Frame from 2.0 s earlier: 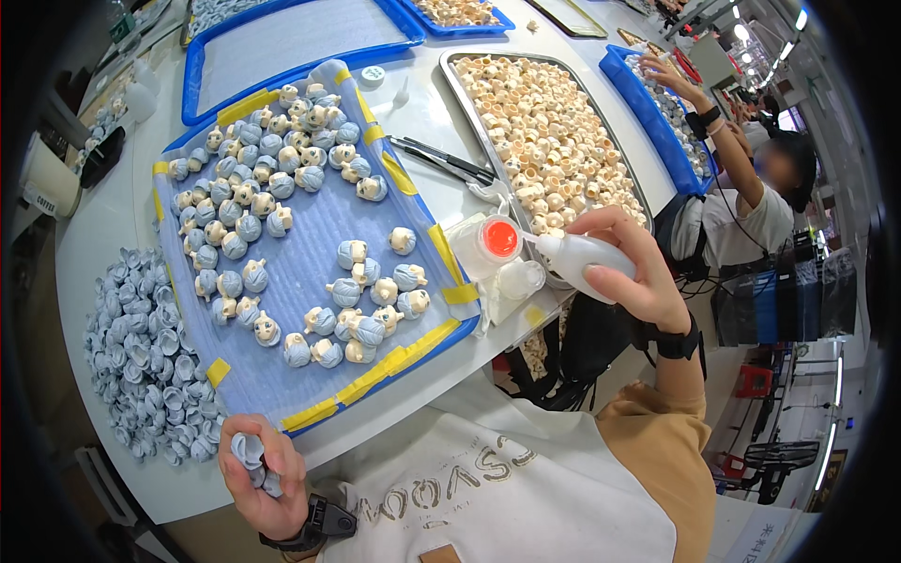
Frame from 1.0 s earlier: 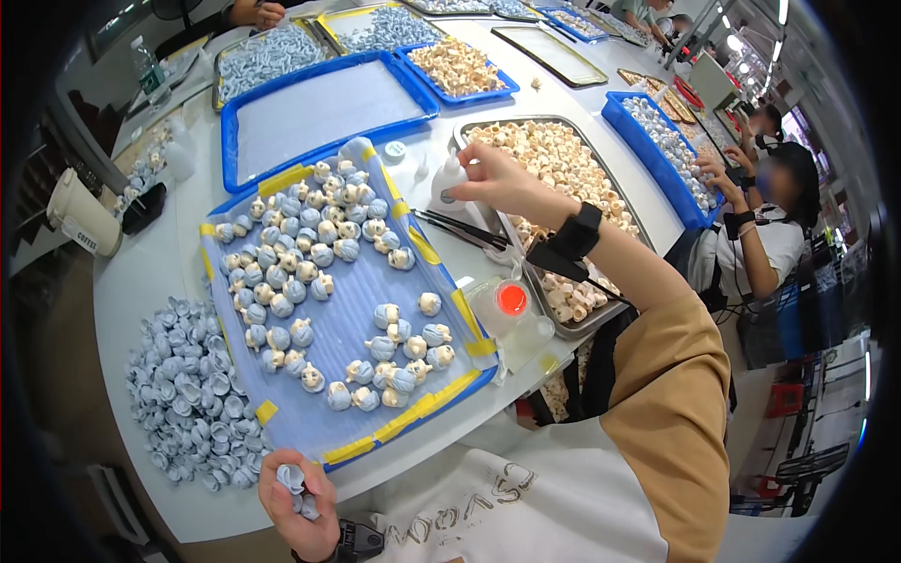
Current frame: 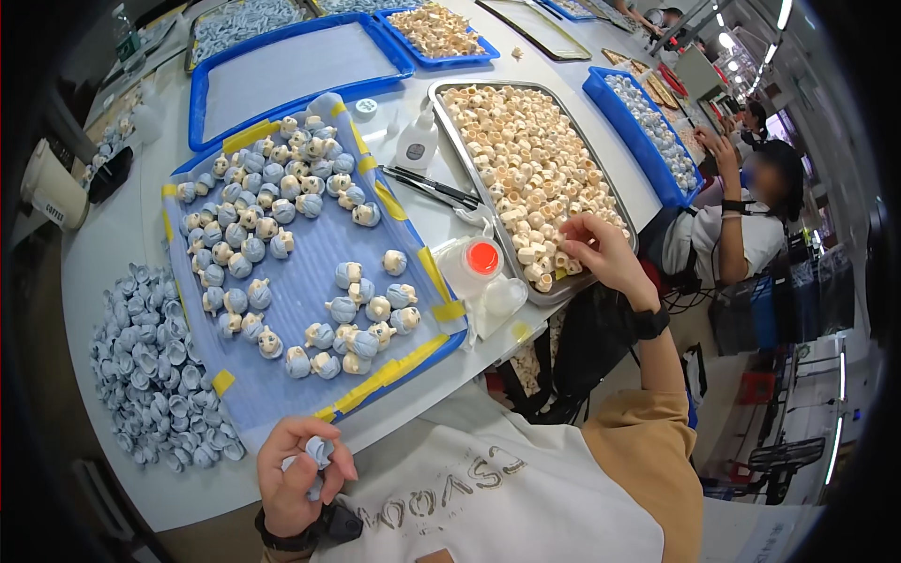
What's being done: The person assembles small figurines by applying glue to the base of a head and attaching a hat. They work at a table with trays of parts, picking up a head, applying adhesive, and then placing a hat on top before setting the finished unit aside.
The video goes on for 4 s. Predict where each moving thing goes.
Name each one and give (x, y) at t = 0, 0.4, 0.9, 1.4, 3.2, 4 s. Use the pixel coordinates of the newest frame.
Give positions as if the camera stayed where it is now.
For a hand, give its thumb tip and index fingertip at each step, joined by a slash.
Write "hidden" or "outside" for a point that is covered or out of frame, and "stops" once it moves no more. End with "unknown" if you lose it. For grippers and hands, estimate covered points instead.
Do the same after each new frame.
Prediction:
cream figurine head: hidden (581, 235) (513, 312) (383, 436) (442, 380) (365, 442)
light blue figurine hat: (318, 452) (336, 463) (374, 464) (364, 463) (367, 446) (352, 445)
light blue figurine hats: (303, 470) (312, 478) (340, 477) (331, 475) (319, 457) (307, 454)
left hand: (301, 457)/(330, 429) (318, 467)/(355, 441) (372, 475)/(390, 447) (357, 470)/(385, 440) (346, 458)/(362, 421) (326, 449)/(338, 411)
right hand: (565, 246)/(565, 234) (580, 235)/(584, 225) (419, 455)/(383, 444) (414, 438)/(388, 426) (436, 401)/(440, 351) (384, 452)/(366, 426)

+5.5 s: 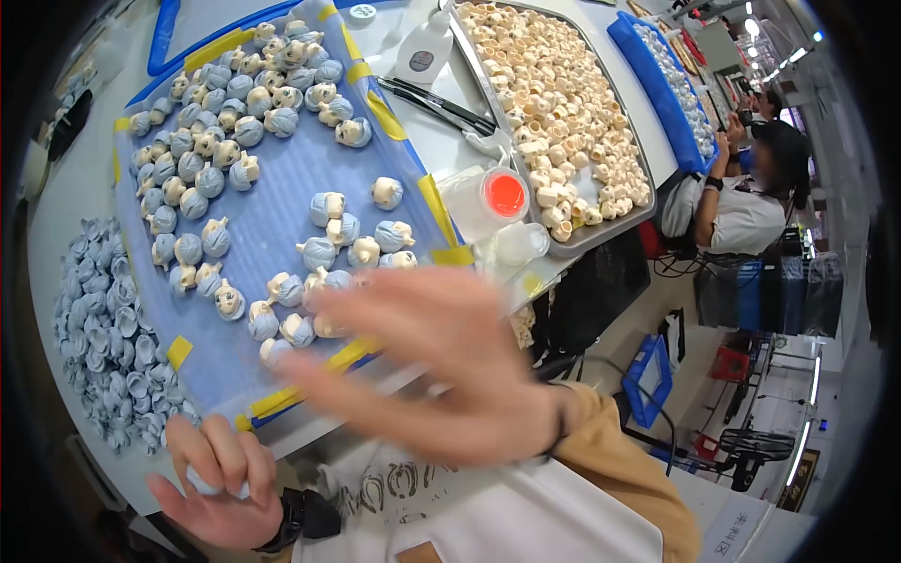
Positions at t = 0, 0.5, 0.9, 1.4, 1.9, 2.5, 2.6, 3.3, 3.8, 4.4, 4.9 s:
cream figurine head: hidden (574, 187) (564, 191) (544, 200) (535, 204) (546, 212) (544, 203) (539, 205) (406, 421) (361, 435) (314, 440)
light blue figurine hat: hidden (319, 444) (327, 440) (337, 434) (347, 428) (355, 425) (357, 430) (352, 415) (369, 407) (339, 433) (302, 440)
light blue figurine hats: (211, 481) (318, 476) (313, 470) (305, 463) (297, 455) (304, 455) (305, 455) (299, 447) (305, 448) (292, 469) (276, 467)
left hand: (158, 475)/(209, 477) (305, 441)/(345, 409) (363, 444)/(389, 429) (295, 448)/(337, 382) (317, 453)/(339, 385) (333, 452)/(340, 395) (334, 454)/(340, 398) (325, 441)/(327, 383) (338, 439)/(341, 375) (358, 452)/(318, 432) (326, 458)/(256, 404)
right hand: (421, 329)/(404, 273) (576, 202)/(574, 183) (416, 460)/(382, 441) (554, 217)/(555, 179) (542, 220)/(545, 189) (548, 236)/(556, 190) (552, 223)/(553, 180) (547, 220)/(549, 192) (411, 425)/(396, 413) (388, 454)/(367, 420) (358, 473)/(313, 414)

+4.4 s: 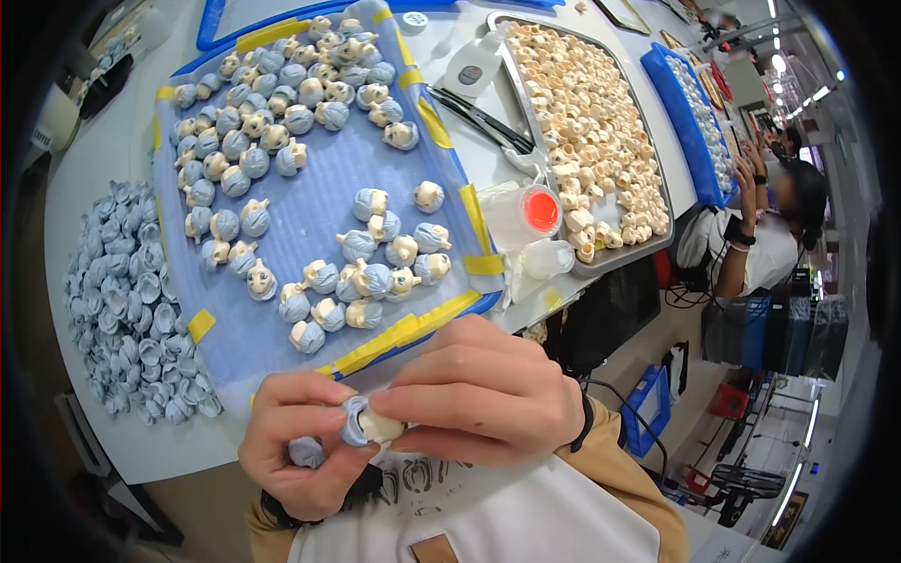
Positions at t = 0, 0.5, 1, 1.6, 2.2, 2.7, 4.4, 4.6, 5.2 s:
cream figurine head: (380, 422) (331, 425) (414, 386) (326, 269) stops
cream figurine head: hidden hidden hidden hidden (490, 429) hidden (394, 417) (393, 419) (386, 418)
light blue figurine hat: (355, 421) (319, 423) (325, 345) (337, 263) stops
light blue figurine hats: (306, 450) (290, 447) (274, 440) (252, 422) (394, 420) (385, 433) (374, 415) stops
left hand: (373, 439)/(339, 415) (343, 442)/(276, 383) (257, 437)/(251, 366) (225, 428)/(244, 370) (386, 446)/(394, 394) (392, 452)/(403, 406) (373, 441)/(357, 393) (369, 446)/(353, 399) (372, 442)/(346, 370)
right hand: (406, 441)/(395, 403) (376, 458)/(344, 392) (395, 406)/(395, 359) (541, 299)/(530, 262) (507, 408)/(507, 390) (443, 438)/(422, 417) (431, 422)/(412, 396) (428, 425)/(410, 401) (400, 438)/(380, 403)

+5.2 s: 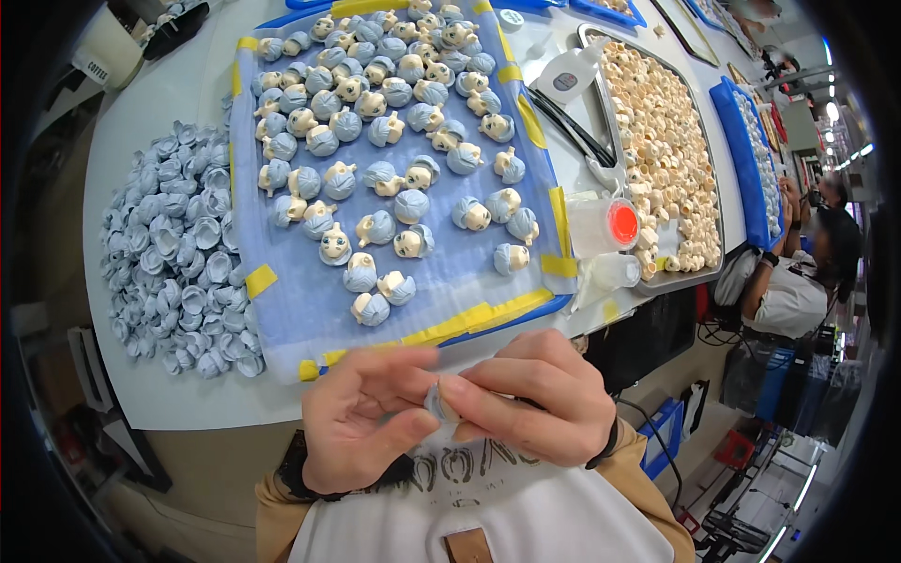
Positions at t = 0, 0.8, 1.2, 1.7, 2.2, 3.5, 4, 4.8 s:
cream figurine head: (450, 401) (454, 292) (456, 247) stops
cream figurine head: hidden hidden hidden hidden hidden (672, 261) (688, 249) (666, 242)
light blue figurine hats: (435, 401) (457, 297) (466, 250) stops
bunch of light blue hats: hidden hidden (137, 344) (140, 353) (143, 360) (278, 395) (297, 378) (396, 403)
left hand: (431, 424)/(418, 348) (307, 527)/(215, 417) (184, 379)/(108, 324) (161, 357)/(124, 328) (162, 356)/(132, 337) (232, 333)/(287, 338) (248, 342)/(293, 305) (402, 405)/(416, 381)
right hand: (458, 424)/(454, 385) (484, 317)/(479, 252) (496, 345)/(489, 287) (481, 363)/(472, 316) unknown

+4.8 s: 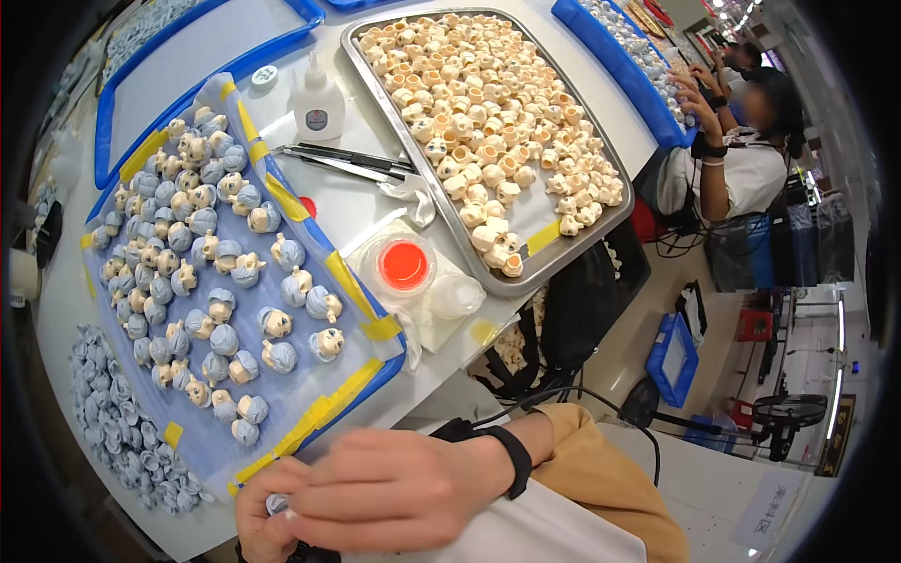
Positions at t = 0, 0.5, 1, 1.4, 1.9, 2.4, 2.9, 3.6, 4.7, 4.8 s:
cream figurine head: (507, 237) (433, 267) (417, 262) (438, 266) (300, 526) (293, 500) (281, 504) (281, 516) (307, 513) (305, 509)
bunch of light blue hats: (279, 504) (284, 501) (286, 507) (286, 504) (287, 506) (282, 506) (274, 509) (276, 520) (259, 529) (258, 526)
light blue figurine hat: hidden hidden hidden hidden hidden (293, 488) (288, 502) (276, 509) (308, 523) (304, 519)
left hand: (281, 505)/(302, 475) (278, 512)/(309, 468) (303, 515)/(307, 472) (309, 512)/(302, 465) (327, 506)/(294, 459) (332, 497)/(292, 461) (325, 514)/(302, 472) (312, 518)/(235, 439) (276, 542)/(263, 435) (270, 535)/(256, 432)
right hand: (346, 535)/(314, 517) (469, 280)/(452, 250) (453, 264)/(431, 243) (465, 275)/(458, 252) (343, 529)/(308, 505) (344, 496)/(307, 476) (332, 490)/(298, 488) (339, 506)/(293, 503) (338, 538)/(315, 480) (335, 535)/(316, 475)

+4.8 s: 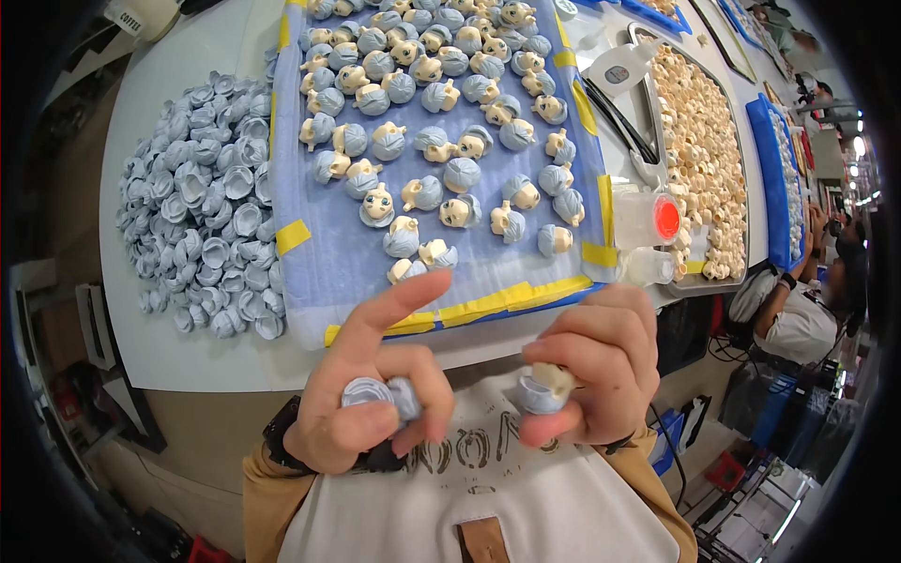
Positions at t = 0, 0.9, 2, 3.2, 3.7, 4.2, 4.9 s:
cream figurine head: (552, 380) (482, 239) stops
cream figurine head: hidden hidden (720, 218) (680, 235) (485, 393) (471, 394) (528, 237)
bunch of light blue hats: (380, 400) (332, 369) (377, 384) (378, 385) (389, 389) (412, 388) (408, 393)
light blue figurine hat: (536, 396) (470, 243) stops
light blue figurine hat: hidden hidden (413, 385) (419, 387) (454, 387) (450, 392) (520, 243)
left hand: (404, 416)/(436, 284) (357, 385)/(362, 381) (427, 426)/(425, 341) (425, 428)/(411, 350) (461, 429)/(453, 365) (454, 404)/(443, 310) (390, 369)/(449, 349)
right hand: (493, 435)/(527, 354) (669, 304)/(686, 271) (722, 230)/(726, 210) (683, 252)/(697, 227) (508, 403)/(504, 376) (466, 408)/(476, 351) (695, 224)/(699, 216)

